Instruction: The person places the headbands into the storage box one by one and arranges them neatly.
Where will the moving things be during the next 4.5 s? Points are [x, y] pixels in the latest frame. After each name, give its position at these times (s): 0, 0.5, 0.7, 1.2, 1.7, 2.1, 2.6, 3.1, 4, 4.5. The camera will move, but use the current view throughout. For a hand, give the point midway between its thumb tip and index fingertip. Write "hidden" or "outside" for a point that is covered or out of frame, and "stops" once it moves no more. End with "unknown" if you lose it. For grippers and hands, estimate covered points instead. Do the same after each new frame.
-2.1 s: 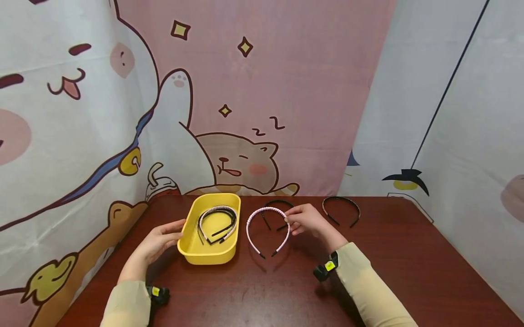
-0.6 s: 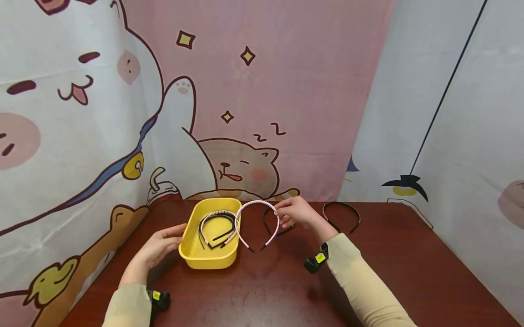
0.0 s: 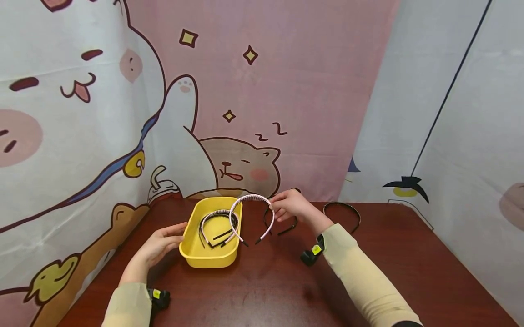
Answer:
pink ridged headband: [251, 218] [250, 212] [249, 211] [242, 209] [237, 207] [234, 205] [229, 205] [225, 205] [221, 206] [218, 209]
right hand: [275, 207] [274, 201] [272, 199] [265, 200] [261, 197] [258, 197] [253, 197] [249, 197] [245, 199] [241, 202]

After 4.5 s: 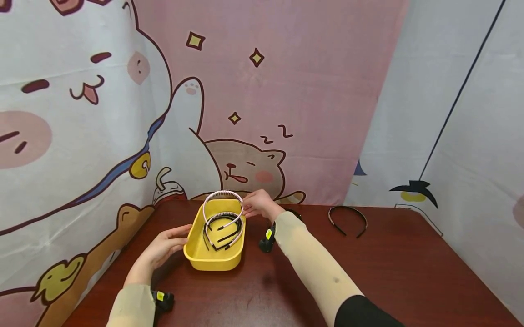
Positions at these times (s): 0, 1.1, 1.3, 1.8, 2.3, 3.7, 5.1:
pink ridged headband: [223, 211] [219, 217] [218, 218] [219, 224] stops
right hand: [246, 205] [243, 212] [242, 213] [243, 214] [254, 205] [348, 192] [372, 215]

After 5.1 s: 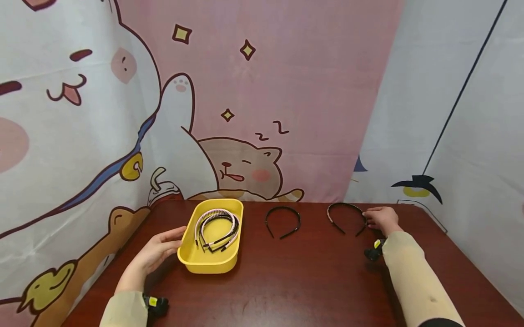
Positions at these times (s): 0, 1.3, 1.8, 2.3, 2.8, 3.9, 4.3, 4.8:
black headband with pale trim: [346, 219] [345, 221] [344, 222] [343, 223] [342, 223] [338, 218] [333, 218] [325, 219]
right hand: [373, 213] [370, 220] [369, 221] [367, 220] [365, 220] [363, 217] [356, 215] [349, 212]

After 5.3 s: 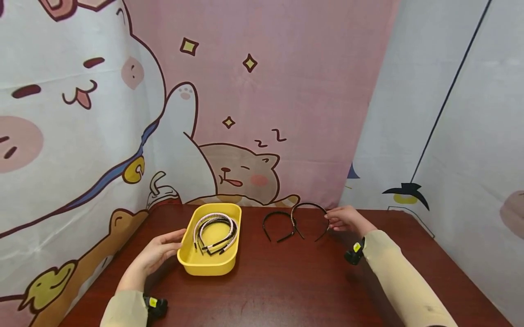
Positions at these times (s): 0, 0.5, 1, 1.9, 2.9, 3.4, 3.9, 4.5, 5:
black headband with pale trim: [310, 221] [306, 220] [301, 217] [292, 214] [278, 213] [270, 210] [259, 208] [247, 208] [237, 209]
right hand: [332, 216] [328, 213] [323, 211] [315, 207] [300, 205] [292, 202] [283, 201] [270, 201] [259, 202]

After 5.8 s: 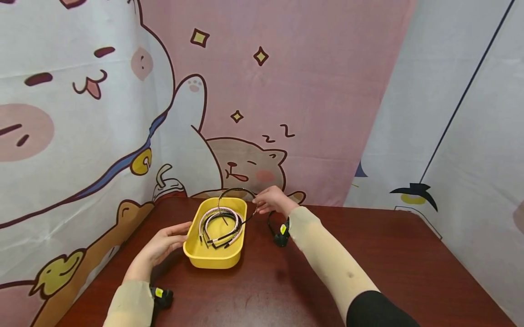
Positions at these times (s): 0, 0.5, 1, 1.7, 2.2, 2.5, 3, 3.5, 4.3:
black headband with pale trim: [237, 206] [230, 209] [224, 213] [221, 217] [221, 221] [222, 226] stops
right hand: [259, 202] [252, 204] [246, 208] [244, 208] [244, 210] [249, 209] [270, 201] [298, 197] [309, 210]

